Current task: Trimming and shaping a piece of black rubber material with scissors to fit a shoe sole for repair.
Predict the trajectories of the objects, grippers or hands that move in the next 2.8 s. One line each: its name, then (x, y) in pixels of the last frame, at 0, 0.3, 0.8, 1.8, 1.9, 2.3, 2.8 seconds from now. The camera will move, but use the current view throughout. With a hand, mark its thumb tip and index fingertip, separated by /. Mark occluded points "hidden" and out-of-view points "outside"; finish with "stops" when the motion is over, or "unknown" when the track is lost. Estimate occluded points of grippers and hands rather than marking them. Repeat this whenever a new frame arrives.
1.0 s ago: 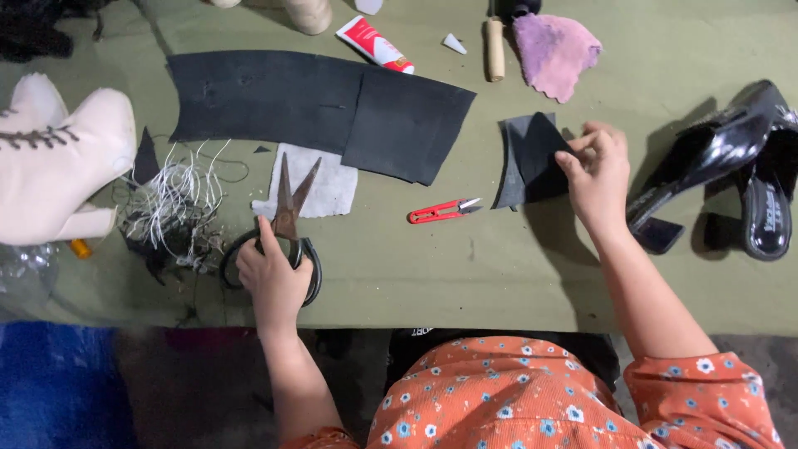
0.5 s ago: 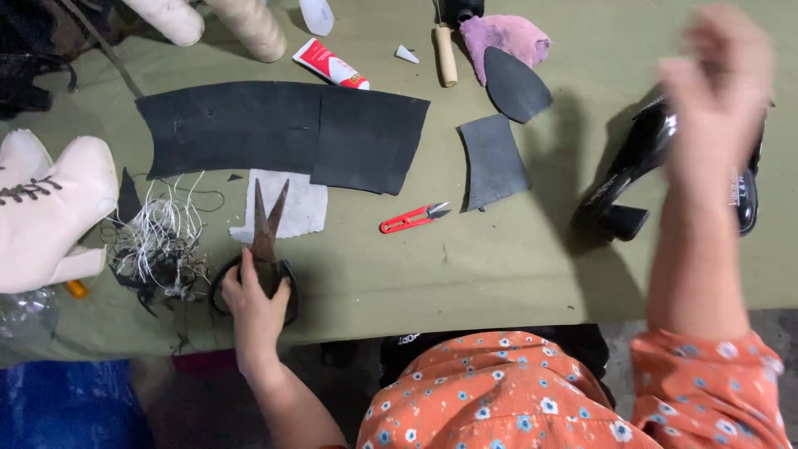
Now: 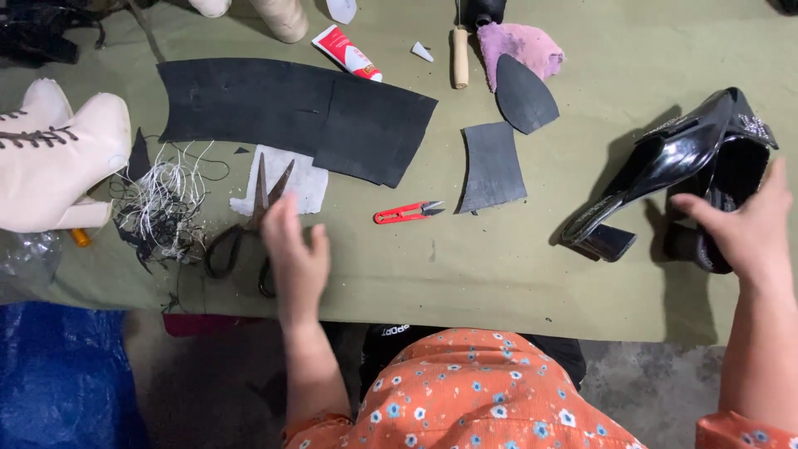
four-sided black rubber piece: (491, 167) (491, 167) (497, 166) (480, 95) (475, 97) (467, 122) (468, 128)
glossy black heeled mule: (731, 187) (766, 186) (715, 132) (508, 143) (506, 142) (492, 152) (474, 187)
left hand: (314, 226)/(293, 193) (437, 209)/(432, 171) (486, 193)/(463, 142) (507, 168)/(521, 122) (499, 165)/(511, 124) (479, 180)/(477, 157) (469, 183)/(471, 160)
right hand: (677, 195)/(740, 162) (750, 222)/(772, 181) (720, 190)/(705, 125) (513, 165)/(541, 101) (509, 168)/(538, 98) (498, 177)/(516, 105) (486, 184)/(500, 116)

